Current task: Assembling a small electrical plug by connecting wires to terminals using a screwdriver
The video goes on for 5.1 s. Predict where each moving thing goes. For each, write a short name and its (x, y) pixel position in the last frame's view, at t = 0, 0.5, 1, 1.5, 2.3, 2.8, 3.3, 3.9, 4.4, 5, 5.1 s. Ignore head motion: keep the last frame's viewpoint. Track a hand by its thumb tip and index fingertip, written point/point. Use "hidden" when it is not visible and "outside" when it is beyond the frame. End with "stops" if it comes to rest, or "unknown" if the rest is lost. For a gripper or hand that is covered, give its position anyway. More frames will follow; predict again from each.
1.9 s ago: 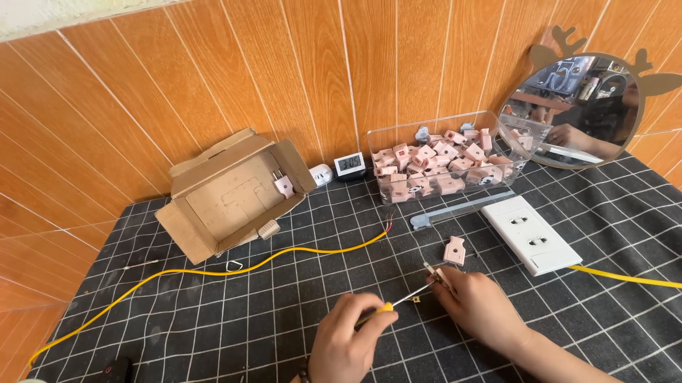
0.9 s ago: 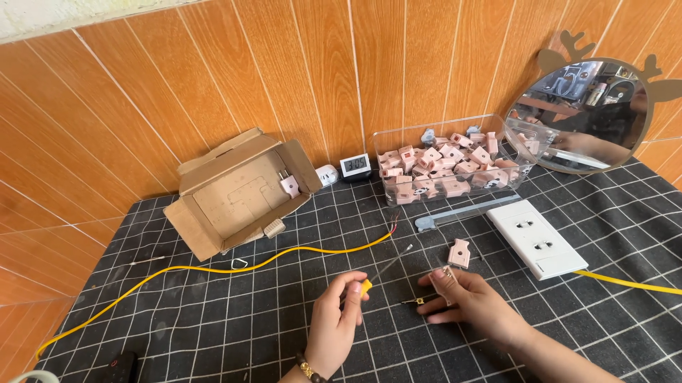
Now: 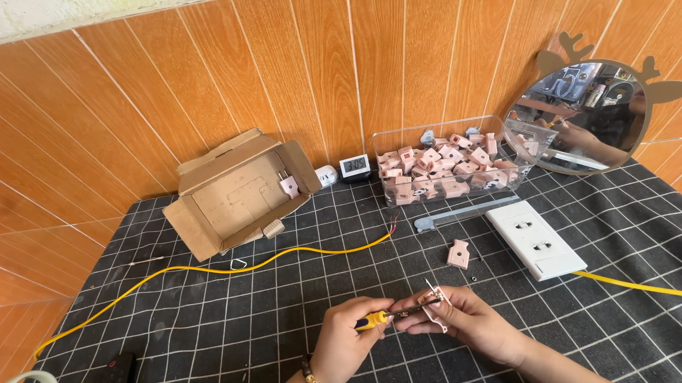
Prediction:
yellow-handled screwdriver: (384, 317) (380, 325) (391, 353) (395, 354) (400, 352) (399, 353) (396, 352) (399, 359) (364, 290) (385, 307) (384, 307)
pink plug body with prongs: (438, 307) (429, 320) (425, 337) (426, 340) (427, 340) (428, 346) (426, 344) (428, 354) (445, 272) stops
brass terminal prong: (403, 314) (403, 323) (410, 326) (413, 332) (413, 329) (413, 329) (412, 328) (414, 334) (438, 258) stops
left hand: (389, 322)/(393, 302) (389, 321)/(392, 317) (395, 334)/(410, 326) (398, 333)/(410, 333) (405, 340)/(410, 336) (390, 334)/(410, 336) (385, 329)/(409, 333) (393, 331)/(409, 342) (368, 295)/(369, 273) (388, 318)/(386, 299) (387, 317)/(386, 299)
right hand: (428, 303)/(399, 308) (419, 313)/(406, 334) (413, 322)/(406, 353) (413, 325)/(411, 358) (412, 339)/(429, 359) (414, 343)/(409, 368) (413, 340)/(412, 361) (412, 352)/(426, 369) (441, 271)/(426, 272) (438, 277)/(427, 272) (437, 278)/(426, 274)

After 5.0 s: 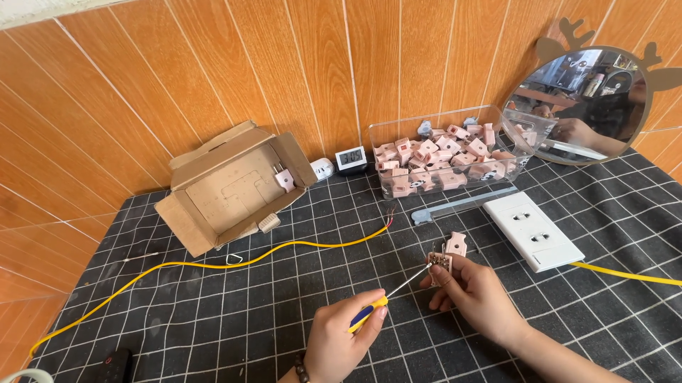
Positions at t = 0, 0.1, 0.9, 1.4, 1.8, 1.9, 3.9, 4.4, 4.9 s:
yellow-handled screwdriver: (382, 301) (381, 301) (379, 298) (380, 299) (379, 300) (378, 301) (367, 298) stops
pink plug body with prongs: (439, 266) (439, 267) (438, 269) (437, 272) (435, 274) (435, 273) (449, 252) (448, 254) (440, 263)
left hand: (385, 312)/(383, 293) (384, 312)/(382, 293) (379, 304)/(377, 298) (378, 306)/(382, 294) (381, 308)/(379, 290) (371, 306)/(369, 281) unknown
right hand: (435, 270)/(424, 265) (434, 271)/(423, 267) (433, 279)/(433, 288) (432, 279)/(434, 293) (430, 282)/(433, 298) (430, 282)/(434, 298) (445, 253)/(439, 264) (443, 255)/(442, 269) (435, 262)/(425, 274)

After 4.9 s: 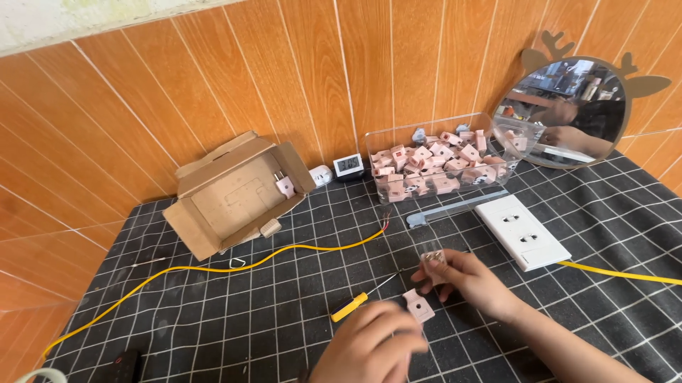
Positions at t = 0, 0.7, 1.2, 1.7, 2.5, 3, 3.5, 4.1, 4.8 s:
yellow-handled screwdriver: (362, 298) (362, 298) (362, 298) (362, 298) (362, 298) (355, 269) (339, 282) stops
pink plug body with prongs: (434, 263) (435, 264) (407, 308) (405, 317) (417, 301) (433, 268) (445, 265) (417, 279) (400, 309)
pink plug cover half: (419, 306) (388, 335) (380, 310) (388, 307) (402, 293) (419, 267) (431, 263) (406, 277) (384, 303)
small metal nut: (462, 268) (462, 268) (462, 268) (462, 268) (462, 268) (462, 268) (462, 268) (391, 316) (394, 314)
left hand: (402, 339)/(422, 336) (409, 373)/(412, 327) (413, 338)/(396, 309) (416, 339)/(404, 319) (414, 346)/(406, 300) (379, 306)/(368, 281) (392, 322)/(401, 297) (391, 318)/(389, 317) (399, 321)/(395, 315)
right hand: (429, 262)/(419, 274) (430, 261)/(419, 263) (418, 320)/(386, 305) (408, 331)/(384, 323) (412, 304)/(403, 298) (422, 280)/(416, 261) (442, 260)/(425, 262) (415, 291)/(405, 273) (399, 332)/(389, 322)

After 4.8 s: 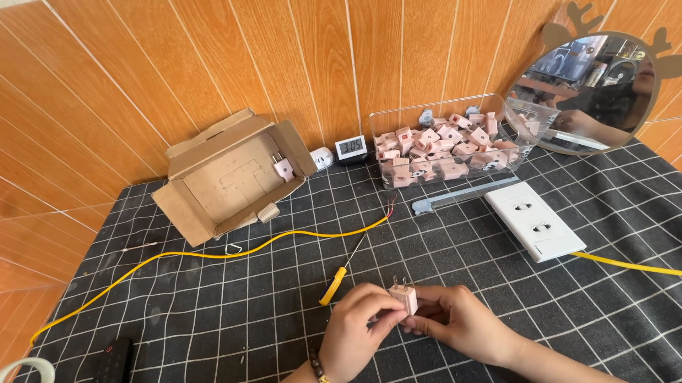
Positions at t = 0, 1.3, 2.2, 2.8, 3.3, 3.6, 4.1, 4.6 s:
yellow-handled screwdriver: (342, 272) (342, 272) (342, 272) (343, 267) (387, 286) (385, 292) (385, 295) (385, 289)
pink plug body with prongs: (406, 300) (398, 303) (399, 304) (444, 244) (445, 241) (443, 246) (441, 250) (437, 254)
pink plug cover half: (401, 301) (396, 304) (397, 305) (445, 243) (446, 238) (445, 244) (445, 248) (440, 252)
small black screw: hidden (419, 297) (408, 318) hidden hidden hidden hidden hidden
left hand: (404, 313)/(401, 307) (403, 309)/(404, 295) (405, 312)/(391, 302) (341, 286)/(342, 253) (382, 300)/(384, 279) (382, 306)/(382, 284) (382, 306)/(381, 287) (380, 299)/(380, 279)
right hand: (404, 323)/(394, 313) (417, 297)/(419, 300) (406, 328)/(393, 308) (449, 253)/(438, 247) (444, 256)/(439, 246) (440, 263)/(438, 249) (438, 268)/(442, 252) (431, 270)/(440, 259)

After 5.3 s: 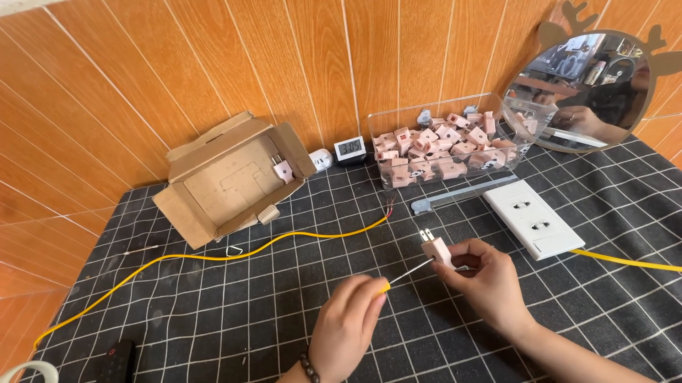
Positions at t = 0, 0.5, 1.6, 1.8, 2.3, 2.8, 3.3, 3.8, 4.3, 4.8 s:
pink plug body with prongs: (438, 252) (435, 254) (450, 238) (448, 243) (449, 244) (448, 249) stops
pink plug cover half: (441, 250) (438, 252) (452, 236) (450, 241) (452, 243) (451, 247) stops
left hand: (380, 295)/(385, 285) (376, 294)/(378, 278) (386, 305)/(381, 282) (385, 308)/(383, 288) (372, 292)/(389, 304) (380, 299)/(390, 290) (377, 298)/(383, 281) (375, 298)/(379, 277) (377, 298)/(381, 281) (380, 295)/(387, 277)
right hand: (434, 267)/(439, 258) (433, 269)/(437, 259) (448, 254)/(447, 240) (446, 258)/(441, 245) (443, 261)/(448, 249) (441, 265)/(454, 258) (439, 267)/(451, 261) (438, 269)/(449, 262) (437, 270)/(447, 262) (439, 265)/(447, 254)

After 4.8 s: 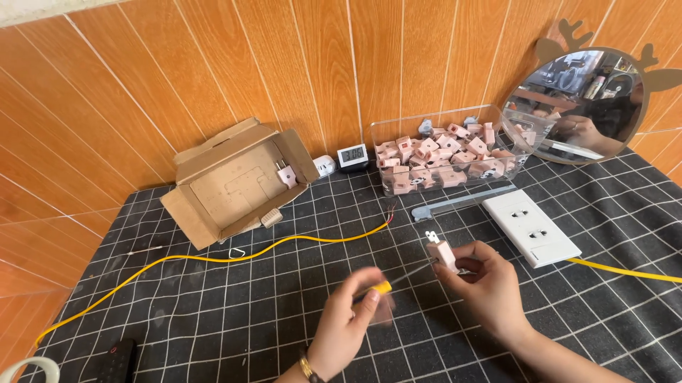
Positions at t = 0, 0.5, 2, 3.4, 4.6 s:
yellow-handled screwdriver: (385, 287) (391, 305) (392, 300) (382, 288) (377, 291)
pink plug body with prongs: (442, 255) (434, 263) (443, 254) (438, 248) (274, 182)
pink plug cover half: (445, 253) (437, 261) (446, 252) (441, 247) (274, 182)
left hand: (380, 297)/(386, 280) (391, 313)/(397, 294) (389, 309)/(399, 298) (386, 296)/(383, 285) (273, 179)/(271, 175)
right hand: (437, 269)/(446, 259) (430, 278)/(439, 271) (441, 271)/(445, 258) (433, 263)/(439, 252) (413, 305)/(405, 276)

